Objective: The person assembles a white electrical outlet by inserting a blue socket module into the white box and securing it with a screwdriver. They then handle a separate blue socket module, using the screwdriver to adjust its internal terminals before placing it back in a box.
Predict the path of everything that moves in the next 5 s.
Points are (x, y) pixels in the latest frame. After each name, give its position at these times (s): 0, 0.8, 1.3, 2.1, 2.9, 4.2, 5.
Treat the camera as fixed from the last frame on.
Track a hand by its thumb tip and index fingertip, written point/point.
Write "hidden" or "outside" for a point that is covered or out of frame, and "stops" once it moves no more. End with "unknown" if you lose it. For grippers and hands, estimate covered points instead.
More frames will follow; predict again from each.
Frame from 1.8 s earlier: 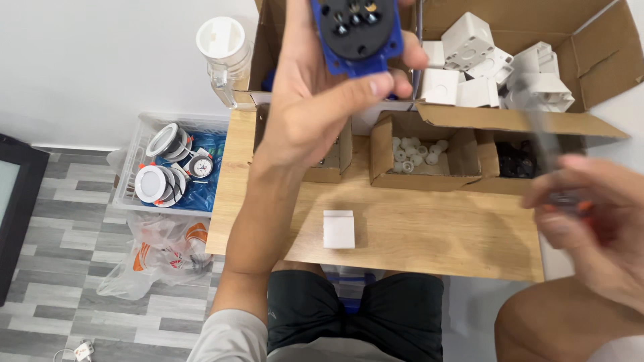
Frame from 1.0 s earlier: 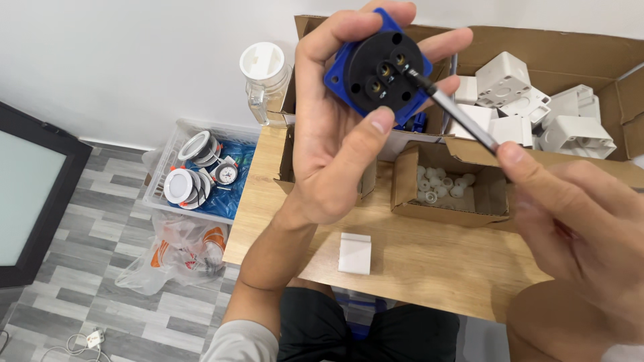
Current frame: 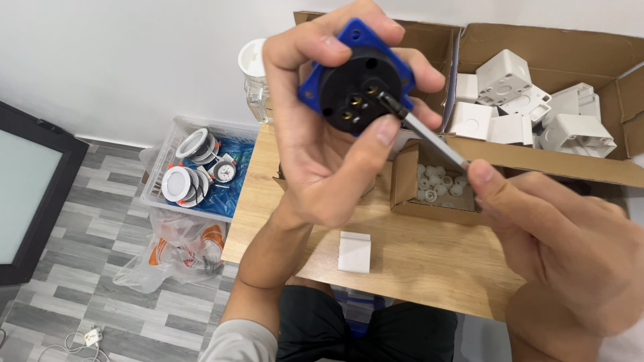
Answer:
blue socket module with flip lid and black back: (357, 82) (352, 74) (346, 66) (338, 71) (341, 62) (333, 66) (468, 125)
orange-handled screwdriver: (461, 163) (459, 151) (440, 152) (426, 161) (426, 145) (410, 149) (543, 155)
left hand: (389, 117)/(343, 60) (374, 111)/(338, 52) (360, 111)/(330, 45) (356, 110)/(327, 45) (355, 103)/(325, 30) (341, 107)/(317, 40) (447, 148)/(490, 125)
right hand: (497, 189)/(483, 168) (502, 173)/(481, 152) (480, 170)/(460, 153) (452, 189)/(438, 157) (474, 163)/(445, 148) (434, 177)/(423, 152) (486, 162)/(496, 87)

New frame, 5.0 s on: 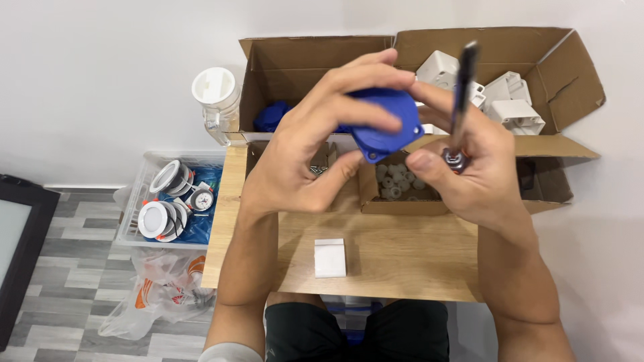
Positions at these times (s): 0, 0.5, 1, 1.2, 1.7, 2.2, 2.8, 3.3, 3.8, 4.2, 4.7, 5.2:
blue socket module with flip lid and black back: (384, 123) (390, 141) (396, 144) (393, 149) (390, 159) (370, 155) (374, 160) (377, 163) (385, 165) (400, 167) (391, 158) (410, 153)
orange-handled screwdriver: (457, 141) (452, 138) (459, 138) (452, 140) (437, 156) (427, 145) (429, 155) (434, 161) (443, 172) (465, 178) (480, 169) (508, 162)
left hand: (364, 146)/(393, 121) (366, 169)/(393, 121) (398, 194)/(394, 99) (396, 201)/(392, 107) (374, 202)/(382, 124) (333, 94)/(335, 132) (335, 107)/(353, 122) (342, 121)/(362, 128) (379, 179)/(373, 130) (406, 227)/(394, 128) (396, 210)/(388, 121) (399, 186)/(396, 118)
right hand: (410, 154)/(410, 86) (385, 184)/(401, 97) (391, 173)/(417, 99) (387, 179)/(417, 107) (386, 185)/(408, 115) (372, 188)/(378, 126) (380, 198)/(391, 123) (381, 197)/(393, 123) (388, 201)/(397, 124) (405, 217)/(420, 115) (406, 186)/(418, 125) (433, 159)/(457, 146)

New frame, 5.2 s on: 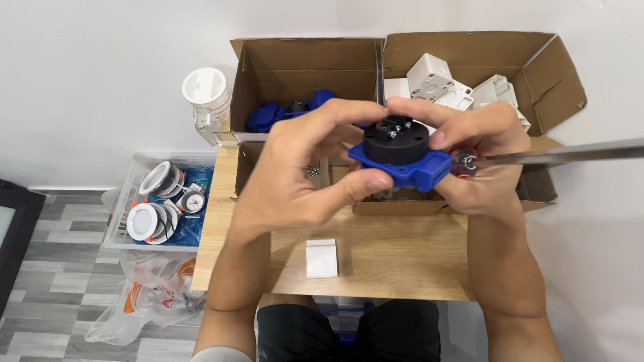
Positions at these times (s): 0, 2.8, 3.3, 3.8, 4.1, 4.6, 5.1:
blue socket module with flip lid and black back: (399, 151) (409, 121) (389, 110) (411, 119) (416, 112) (436, 133) (428, 118)
orange-handled screwdriver: (493, 160) hidden (477, 358) (556, 190) (477, 174) (559, 92) (535, 111)
left hand: (387, 183)/(384, 117) (418, 150)/(401, 95) (344, 102)/(413, 97) (380, 115)/(419, 73) (383, 121)/(407, 71) (414, 136)/(444, 110) (394, 118)/(419, 92)

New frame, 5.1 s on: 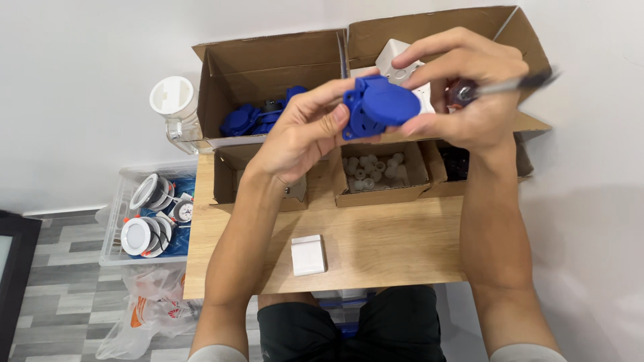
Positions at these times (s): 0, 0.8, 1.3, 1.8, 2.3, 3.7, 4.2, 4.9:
blue socket module with flip lid and black back: (378, 108) (256, 109) hidden hidden hidden (227, 121) stops
orange-handled screwdriver: (481, 90) (303, 274) (298, 268) (308, 245) (415, 138) (451, 103) (444, 92) (442, 125)
empty white plastic outlet box: (308, 255) (302, 261) (303, 240) (316, 234) (335, 154) (352, 93) (363, 109) (359, 113)
left hand: (347, 111)/(370, 82) (268, 128)/(259, 102) (257, 74)/(235, 78) (228, 70)/(206, 86) (289, 107)/(292, 91) (349, 140)/(326, 59) (320, 129)/(357, 124) (366, 160)/(333, 56)
right hand: (404, 126)/(406, 85) (320, 297)/(288, 267) (319, 267)/(295, 260) (329, 234)/(309, 233) (349, 195)/(343, 130) (358, 138)/(380, 62) (399, 113)/(368, 51) (362, 162)/(377, 56)

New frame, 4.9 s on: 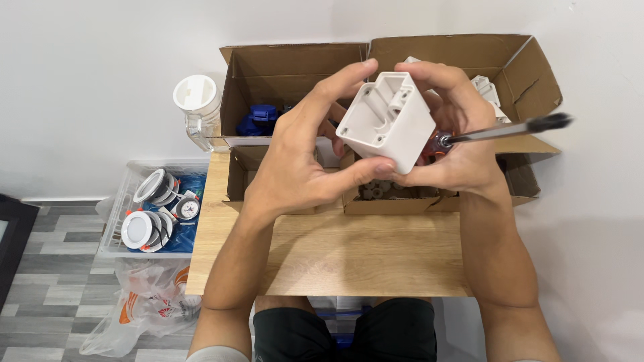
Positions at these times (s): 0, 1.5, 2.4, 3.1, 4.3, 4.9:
orange-handled screwdriver: (463, 138) (460, 124) (453, 129) (476, 116) (472, 101) (540, 92)
empty white plastic outlet box: (385, 121) (379, 112) (383, 105) (396, 113) (385, 104) (400, 110)
left hand: (391, 165)/(369, 66) (382, 153)/(364, 66) (359, 127)/(363, 62) (377, 154)/(377, 116) (357, 141)/(384, 119) (397, 147)/(385, 72)
right hand: (382, 168)/(406, 69) (391, 155)/(401, 68) (396, 151)/(405, 68) (436, 136)/(414, 71) (439, 123)/(407, 57) (494, 98)/(473, 70)

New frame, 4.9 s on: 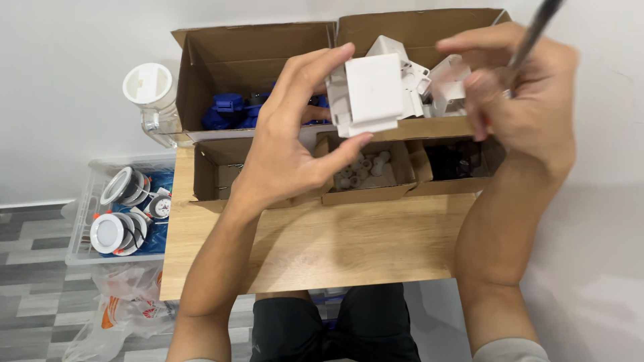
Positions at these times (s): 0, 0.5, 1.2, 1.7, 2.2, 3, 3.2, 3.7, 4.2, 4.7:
orange-handled screwdriver: (513, 68) (537, 73) (478, 91) (414, 178) (412, 242) (447, 310) (441, 304) (410, 256) (325, 240) (284, 247)
empty white plastic outlet box: (366, 95) (408, 78) (406, 88) (498, 109) hidden hidden hidden hidden hidden hidden
assembled white outlet box with blue socket: hidden hidden hidden hidden (294, 119) (294, 119) (282, 117) (246, 167) (282, 291) (293, 300)
left hand: (367, 135)/(347, 52) (399, 112)/(412, 46) (407, 115)/(406, 66) (226, 196)/(215, 179) (226, 204)/(222, 196) (291, 130)/(287, 96) (287, 132)/(276, 103) (265, 167)/(245, 139) (311, 291)/(287, 246) (326, 281)/(305, 257)
right hand: (465, 77)/(444, 46) (501, 49)/(503, 41) (451, 85)/(456, 67) (443, 198)/(429, 191) (422, 258)/(418, 247) (450, 309)/(454, 305) (443, 304)/(448, 297) (409, 264)/(414, 254) (327, 251)/(327, 240) (293, 291)/(294, 284)

